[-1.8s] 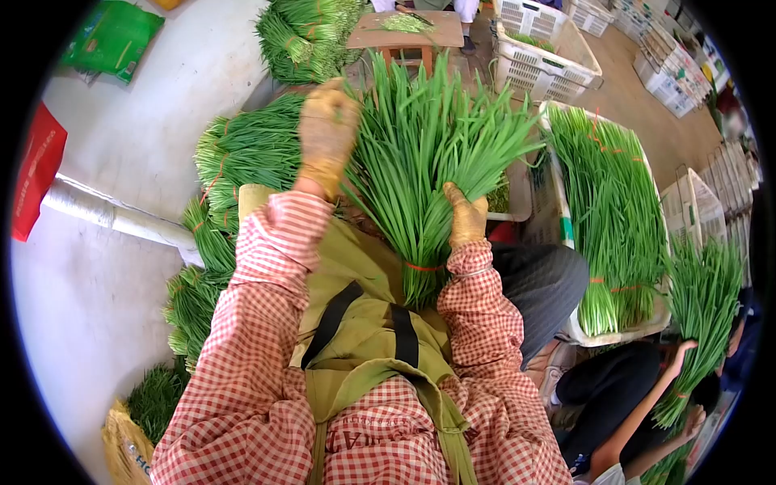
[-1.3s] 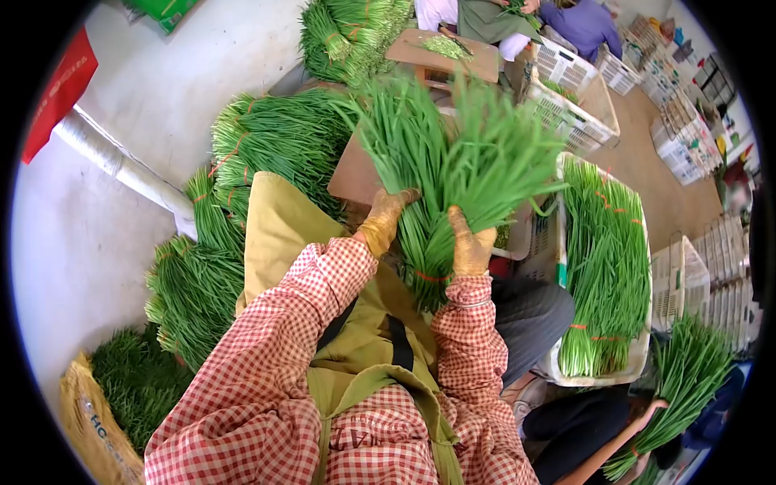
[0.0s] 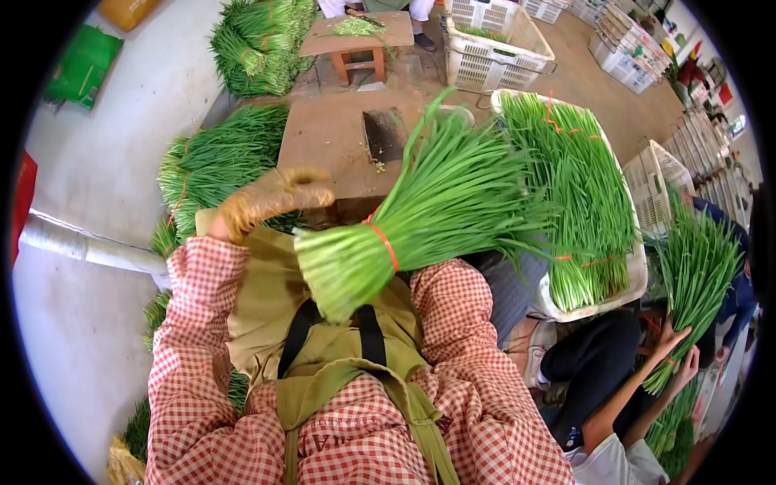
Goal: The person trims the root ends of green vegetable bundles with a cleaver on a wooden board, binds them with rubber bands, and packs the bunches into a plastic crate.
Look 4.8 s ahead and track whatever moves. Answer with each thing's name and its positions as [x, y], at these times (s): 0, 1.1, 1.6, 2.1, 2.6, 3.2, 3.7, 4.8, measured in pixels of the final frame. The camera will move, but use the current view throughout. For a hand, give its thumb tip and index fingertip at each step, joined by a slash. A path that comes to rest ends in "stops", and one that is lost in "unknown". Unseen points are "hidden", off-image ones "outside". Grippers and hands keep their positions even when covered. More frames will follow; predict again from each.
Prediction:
banded bunch of green chives: [430, 212] [338, 156] [327, 155] [337, 155] [291, 176] [303, 190] [286, 191] [275, 195]
left hand: [329, 199]/[332, 185] [312, 224]/[340, 207] [301, 230]/[332, 210] [311, 233]/[332, 213] [300, 182]/[321, 181] [323, 205]/[326, 198] [301, 245]/[321, 226] [266, 216]/[306, 208]
right hand: [416, 169]/[398, 164] [412, 105]/[416, 86] [476, 90]/[465, 95] [456, 50]/[445, 52] [424, 182]/[425, 206] [328, 199]/[323, 211] [319, 190]/[324, 187] [364, 203]/[361, 211]

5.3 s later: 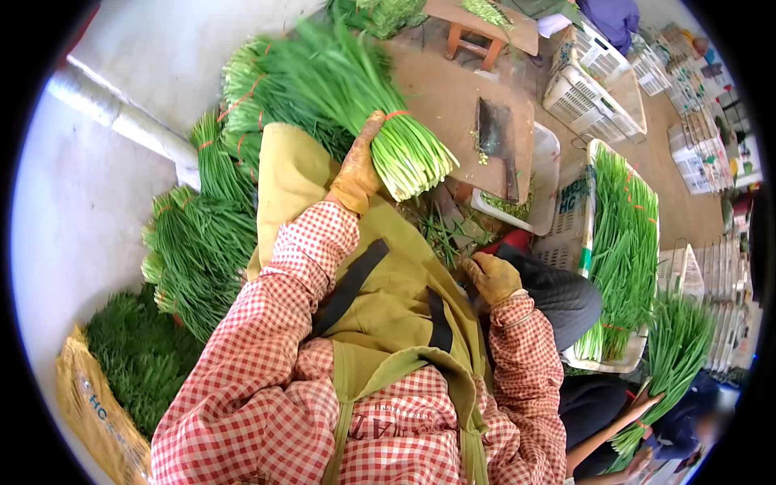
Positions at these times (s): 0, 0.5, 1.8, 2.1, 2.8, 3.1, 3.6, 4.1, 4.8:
banded bunch of green chives: [361, 103] [368, 103] [398, 88] [396, 88] [458, 89] [472, 123] [463, 105] [412, 88] [451, 82]
left hand: [381, 116]/[398, 117] [399, 95]/[417, 99] [406, 120]/[419, 113] [415, 116]/[430, 111] [441, 163]/[458, 150] [473, 130]/[472, 116] [472, 109]/[472, 115] [417, 85]/[421, 87] [448, 76]/[445, 73]
right hand: [468, 264]/[474, 263] [505, 189]/[509, 195] [481, 183]/[483, 162] [470, 198]/[464, 163] [453, 176]/[470, 141] [498, 156]/[481, 143] [468, 229]/[466, 207] [501, 224]/[508, 212] [507, 230]/[522, 215]

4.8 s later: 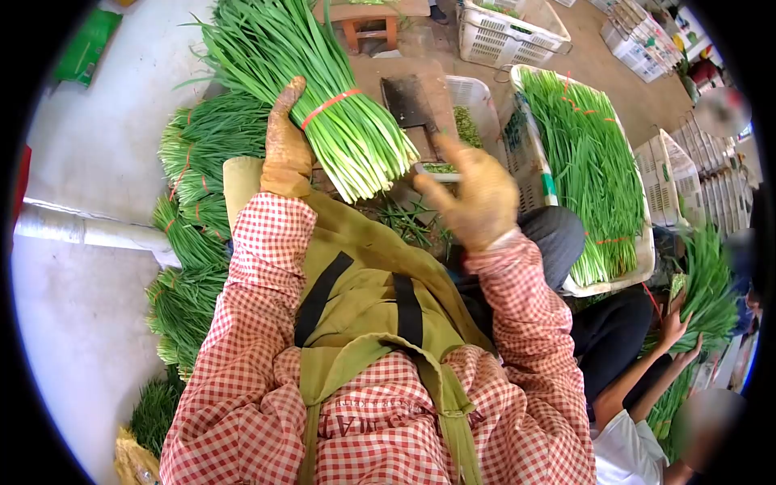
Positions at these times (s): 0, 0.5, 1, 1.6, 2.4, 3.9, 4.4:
banded bunch of green chives: [309, 85] [518, 34] [686, 172] [630, 180] [618, 149] hidden hidden
left hand: [297, 84]/[306, 78] [402, 36]/[400, 28] [595, 71]/[605, 82] [631, 169]/[638, 152] [603, 178]/[609, 155] [200, 318]/[198, 324] [183, 312]/[168, 329]
right hand: [413, 191]/[426, 170] [481, 82]/[495, 33] [630, 191]/[652, 155] [592, 224]/[617, 203] [585, 222]/[606, 210] [499, 119]/[501, 105] [463, 184]/[473, 186]

